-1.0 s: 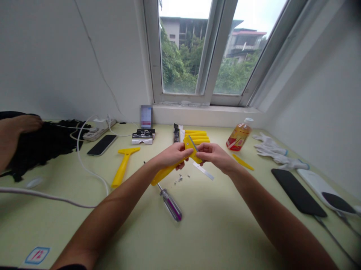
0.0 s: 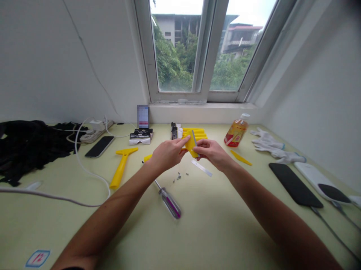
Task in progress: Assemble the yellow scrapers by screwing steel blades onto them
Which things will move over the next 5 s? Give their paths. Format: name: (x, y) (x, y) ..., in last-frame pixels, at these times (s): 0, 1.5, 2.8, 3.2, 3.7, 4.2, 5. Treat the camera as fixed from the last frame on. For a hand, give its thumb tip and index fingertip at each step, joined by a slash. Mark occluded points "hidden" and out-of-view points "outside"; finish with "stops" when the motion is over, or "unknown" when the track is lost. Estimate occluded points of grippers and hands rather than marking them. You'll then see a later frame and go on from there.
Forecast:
yellow scraper with steel blade: (187, 146) (175, 155) (175, 157) (173, 160) (174, 161) (150, 145) (146, 144)
purple-handled screwdriver: (164, 194) (164, 194) (164, 194) (164, 194) (164, 194) (163, 194) (209, 132)
left hand: (187, 151)/(190, 137) (191, 144)/(184, 149) (192, 145)/(186, 150) (190, 148)/(187, 150) (194, 145)/(189, 148) (161, 129)/(157, 130) (161, 123)/(154, 127)
right hand: (192, 149)/(194, 148) (195, 142)/(198, 142) (195, 141)/(199, 137) (193, 142)/(197, 136) (196, 139)/(197, 135) (164, 222)/(159, 193) (225, 135)/(225, 130)

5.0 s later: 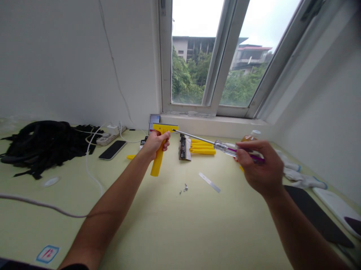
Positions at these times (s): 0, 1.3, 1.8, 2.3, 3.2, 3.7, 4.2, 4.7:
yellow scraper with steel blade: (159, 151) (164, 153) (164, 151) (164, 150) (167, 154) (166, 154) (165, 152) (161, 151)
purple-handled screwdriver: (221, 146) (218, 146) (217, 143) (221, 140) (220, 142) (219, 143) (215, 147) (208, 148)
left hand: (174, 133)/(167, 136) (176, 137)/(174, 143) (175, 136)/(172, 142) (175, 135)/(172, 143) (177, 138)/(175, 145) (177, 137)/(173, 144) (174, 136)/(170, 141) (172, 136)/(171, 141)
right hand: (237, 150)/(238, 146) (235, 152)/(238, 141) (235, 150)/(238, 137) (239, 145)/(243, 134) (235, 150)/(239, 137) (234, 148)/(238, 137) (227, 151)/(228, 144) (219, 159)/(221, 146)

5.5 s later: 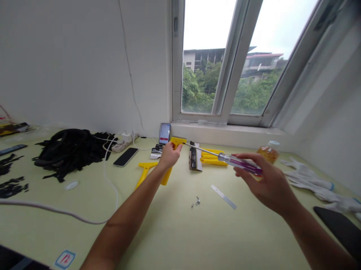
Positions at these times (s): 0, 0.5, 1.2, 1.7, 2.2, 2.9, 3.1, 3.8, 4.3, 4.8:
yellow scraper with steel blade: (171, 160) (171, 161) (170, 161) (177, 162) (176, 166) (196, 170) (198, 171) (198, 171) (197, 165) (182, 164)
purple-handled screwdriver: (223, 157) (229, 159) (177, 222) (181, 221) stops
left hand: (183, 145)/(180, 149) (183, 146)/(179, 151) (183, 156)/(184, 156) (187, 158)/(192, 151) (187, 158)/(193, 152) (208, 170)/(209, 164) (211, 171)/(207, 166) (211, 171)/(206, 167) (199, 166)/(202, 165) (191, 163)/(197, 162)
right hand: (236, 166)/(238, 156) (245, 163)/(243, 157) (183, 246)/(179, 228) (204, 196)/(202, 199) (203, 197)/(201, 201) (219, 168)/(217, 169) (219, 168)/(218, 169) (216, 169)/(215, 157) (216, 167)/(210, 164) (198, 201)/(193, 199)

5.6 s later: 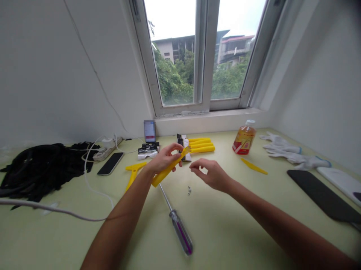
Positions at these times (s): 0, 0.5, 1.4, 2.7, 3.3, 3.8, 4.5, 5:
yellow scraper with steel blade: (171, 167) (184, 173) (188, 174) (163, 151) (174, 159) (176, 160) (174, 159) (169, 157)
purple-handled screwdriver: (173, 214) (173, 214) (173, 214) (192, 169) (232, 130) (233, 130) (229, 136) (222, 133)
small metal screw: (190, 168) (199, 151) (200, 152) hidden (181, 137) (181, 136) (180, 137) (173, 135)
left hand: (184, 154)/(184, 151) (196, 158)/(195, 153) (200, 165)/(194, 156) (165, 137)/(158, 133) (180, 144)/(173, 139) (183, 145)/(176, 141) (182, 145)/(174, 142) (177, 142)/(169, 139)
right hand: (193, 170)/(191, 171) (202, 155)/(200, 154) (203, 153)/(207, 149) (201, 160)/(200, 161) (276, 117)/(269, 120) (275, 117)/(270, 120) (253, 132)/(255, 129) (244, 136)/(242, 126)

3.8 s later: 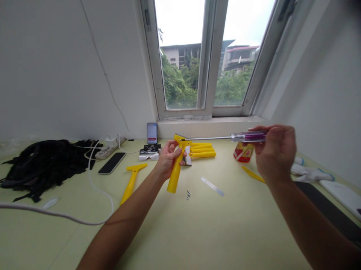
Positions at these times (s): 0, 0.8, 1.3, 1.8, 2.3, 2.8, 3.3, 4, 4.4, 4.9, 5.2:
yellow scraper with steel blade: (177, 163) (175, 162) (170, 160) (166, 155) (168, 158) (170, 159) (170, 159) (171, 158) (171, 160) (168, 159) (168, 159)
purple-handled screwdriver: (234, 137) (229, 143) (222, 139) (220, 139) (225, 137) (226, 139) (225, 137) (224, 138) (226, 139) (220, 139) (219, 141)
small metal screw: (183, 140) (181, 140) (175, 138) (170, 133) (174, 135) stops
left hand: (185, 149)/(178, 144) (184, 149)/(176, 145) (179, 146)/(171, 142) (173, 141)/(166, 138) (176, 142)/(169, 139) (177, 143)/(169, 140) (178, 144)/(171, 141) (177, 143)/(170, 139) (178, 144)/(170, 140) (176, 143)/(170, 139) (175, 143)/(169, 140)
right hand: (274, 126)/(269, 130) (253, 140)/(255, 137) (244, 143)/(242, 133) (242, 144)/(241, 133) (248, 137)/(249, 131) (247, 135)/(247, 133) (246, 136)/(247, 134) (245, 138)/(246, 133) (244, 137)/(246, 134) (237, 145)/(241, 133) (233, 145)/(235, 136)

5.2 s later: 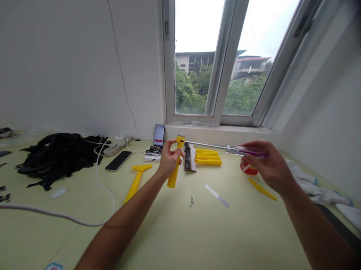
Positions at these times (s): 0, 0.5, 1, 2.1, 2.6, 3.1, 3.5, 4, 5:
yellow scraper with steel blade: (176, 162) (161, 152) (169, 154) (206, 167) (233, 145) (266, 147) (244, 154) (209, 163) (218, 187)
purple-handled screwdriver: (230, 149) (218, 158) (179, 206) stops
black and white cardboard sleeve: (153, 156) (153, 156) (153, 156) (156, 156) (188, 148) (222, 164) (222, 167) (213, 163) (225, 169)
left hand: (184, 147)/(178, 143) (167, 139)/(163, 133) (176, 145)/(170, 142) (166, 159)/(157, 151) (190, 162)/(186, 137) (213, 186)/(216, 161) (217, 187)/(218, 165) (222, 186)/(202, 154) (218, 160)/(215, 146)
right hand: (244, 155)/(246, 146) (229, 156)/(226, 152) (187, 222)/(186, 210) (207, 167)/(207, 172) (233, 152)/(229, 149) (245, 149)/(249, 147) (222, 158)/(227, 158) (214, 165)/(207, 155) (228, 166)/(220, 155)

